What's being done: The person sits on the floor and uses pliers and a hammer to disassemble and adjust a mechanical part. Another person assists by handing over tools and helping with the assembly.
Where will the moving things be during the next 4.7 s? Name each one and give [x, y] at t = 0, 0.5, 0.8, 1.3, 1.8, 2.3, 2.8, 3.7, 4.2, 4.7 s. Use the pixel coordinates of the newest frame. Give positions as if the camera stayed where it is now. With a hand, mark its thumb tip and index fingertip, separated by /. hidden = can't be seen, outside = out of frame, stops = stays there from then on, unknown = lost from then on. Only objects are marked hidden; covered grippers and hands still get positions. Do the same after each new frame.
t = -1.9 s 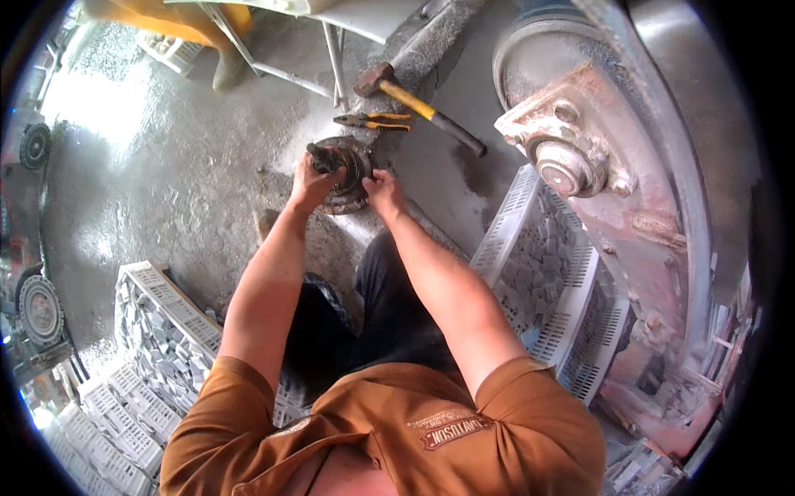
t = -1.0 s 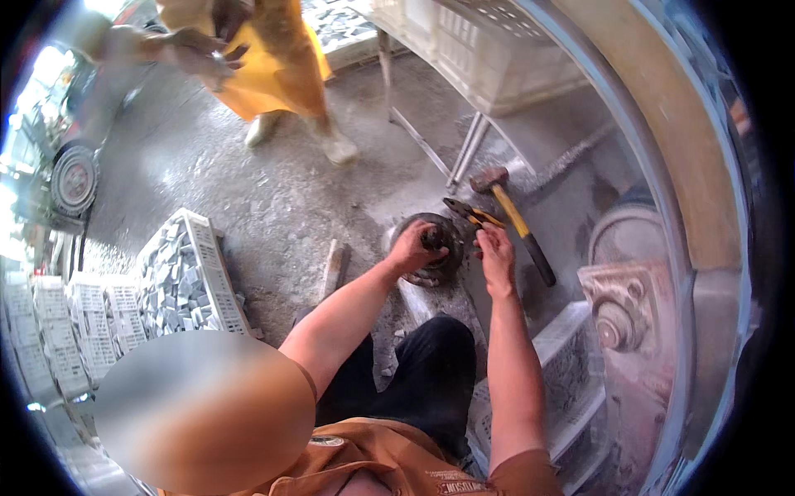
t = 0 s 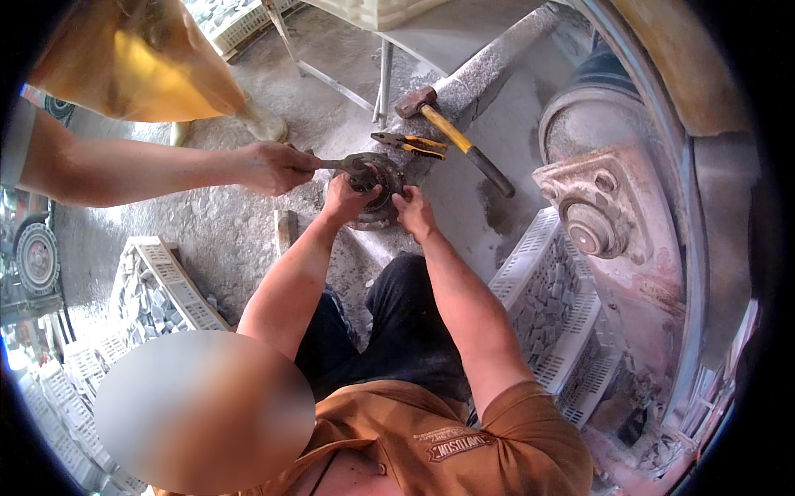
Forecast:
right hand: [395, 195]/[405, 186] [397, 198]/[404, 188] [399, 192]/[406, 181] [370, 174]/[362, 153] [368, 172]/[366, 158] [366, 173]/[360, 158] [371, 174]/[375, 159] [366, 179]/[375, 153] [366, 173]/[385, 155] [359, 157]/[378, 158]

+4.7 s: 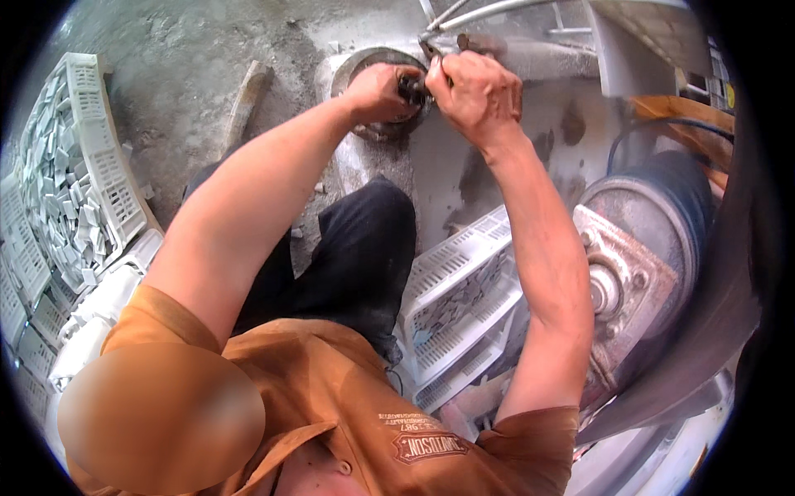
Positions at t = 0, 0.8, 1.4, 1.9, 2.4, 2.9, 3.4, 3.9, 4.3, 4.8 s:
round metal hub assembly with puller: [397, 91] [388, 92] [388, 93] [386, 91] [379, 81] stops
left hand: [414, 107]/[418, 80] [352, 77]/[347, 71] [381, 94]/[393, 87] [378, 88]/[384, 73] [320, 93]/[329, 82] [328, 96]/[337, 92] [337, 85]/[338, 82] [381, 88]/[373, 72] [392, 95]/[377, 75] [399, 92]/[380, 76]
right hand: [432, 61]/[449, 76] [439, 105]/[443, 104] [406, 104]/[408, 90] [403, 107]/[409, 89] [415, 111]/[425, 101] [414, 117]/[419, 108] [407, 113]/[415, 104] [408, 110]/[419, 96] [408, 82]/[409, 61] [405, 85]/[401, 64]

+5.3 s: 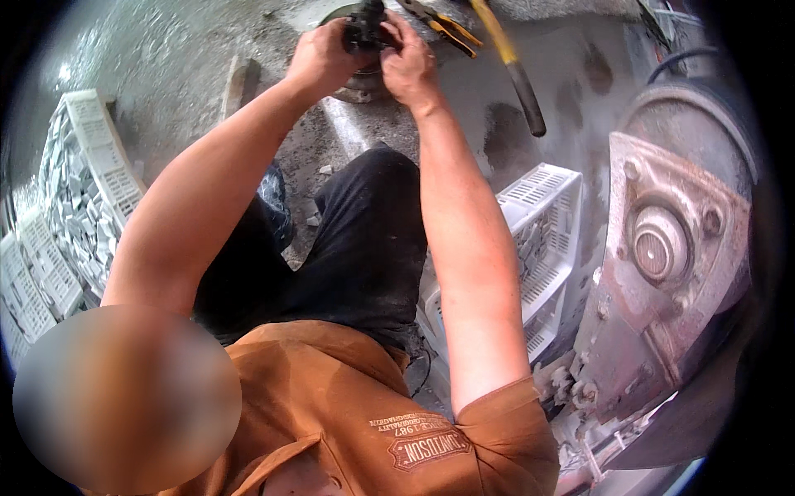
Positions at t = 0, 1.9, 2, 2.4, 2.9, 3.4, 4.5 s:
left hand: [373, 52]/[360, 34] [350, 54]/[351, 33] [348, 54]/[349, 32] [331, 33]/[327, 15] [342, 56]/[341, 32] [354, 65]/[357, 39] [355, 67]/[363, 39]
right hand: [389, 50]/[386, 15] [404, 74]/[428, 56] [401, 73]/[426, 56] [393, 76]/[418, 61] [398, 76]/[419, 61] [386, 64]/[400, 37] [386, 57]/[389, 31]

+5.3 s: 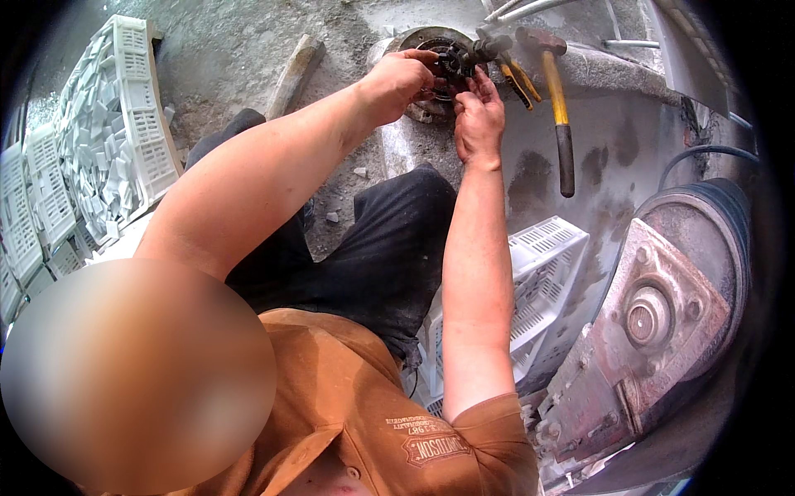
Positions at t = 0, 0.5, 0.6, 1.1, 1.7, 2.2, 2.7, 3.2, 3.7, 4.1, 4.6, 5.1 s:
left hand: [434, 81]/[439, 59] [437, 86]/[440, 64] [438, 88]/[442, 65] [434, 86]/[439, 66] [431, 82]/[436, 64] [416, 78]/[424, 53] [409, 73]/[421, 49] [408, 77]/[421, 51] [408, 78]/[419, 47] [440, 79]/[436, 35] [457, 73]/[452, 55] [456, 67]/[450, 56]
right hand: [459, 90]/[469, 63] [458, 91]/[462, 69] [458, 92]/[462, 70] [455, 96]/[463, 69] [462, 109]/[476, 93] [419, 93]/[446, 71] [405, 90]/[449, 69] [395, 95]/[448, 72] [394, 96]/[451, 72] [406, 101]/[459, 78] [439, 118]/[485, 100] [434, 120]/[474, 103]

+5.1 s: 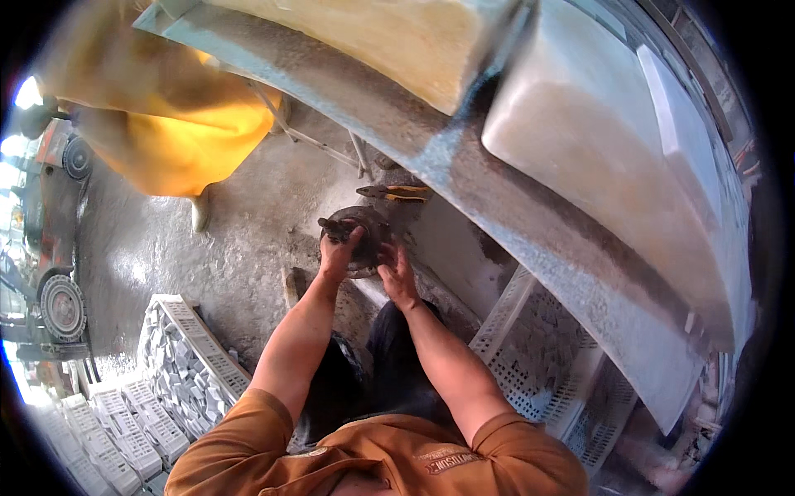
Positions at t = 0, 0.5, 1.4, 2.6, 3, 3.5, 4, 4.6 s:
right hand: [381, 267]/[392, 235] [384, 270]/[391, 242] [388, 262]/[397, 234] [388, 253]/[391, 233] [389, 256]/[393, 236] [389, 248]/[397, 227] [381, 252]/[391, 230] [377, 244]/[388, 235]

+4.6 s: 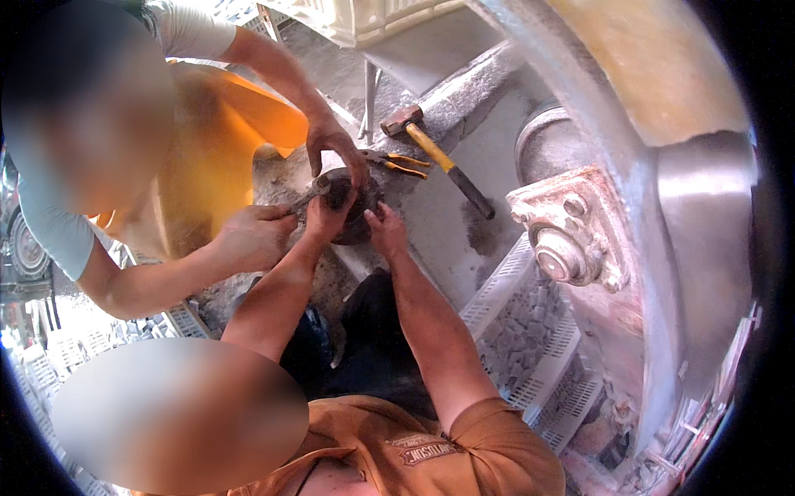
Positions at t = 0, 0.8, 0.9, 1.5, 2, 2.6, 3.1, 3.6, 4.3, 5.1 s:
yellow and black pliers: [395, 161] [395, 161] [395, 161] [386, 183] [386, 164] [391, 166] stops
left hand: [351, 193]/[342, 191] [354, 202]/[356, 206] [343, 196]/[343, 199] [335, 203]/[334, 196] [337, 193]/[341, 190] [348, 195]/[345, 190] stops
right hand: [367, 211]/[378, 204] [411, 188]/[420, 161] [398, 183]/[403, 154] [400, 205]/[407, 205] [393, 201]/[400, 186] [387, 206]/[401, 186] [367, 217]/[379, 202] [365, 218]/[377, 202] [365, 217]/[380, 200] [367, 218]/[382, 197]

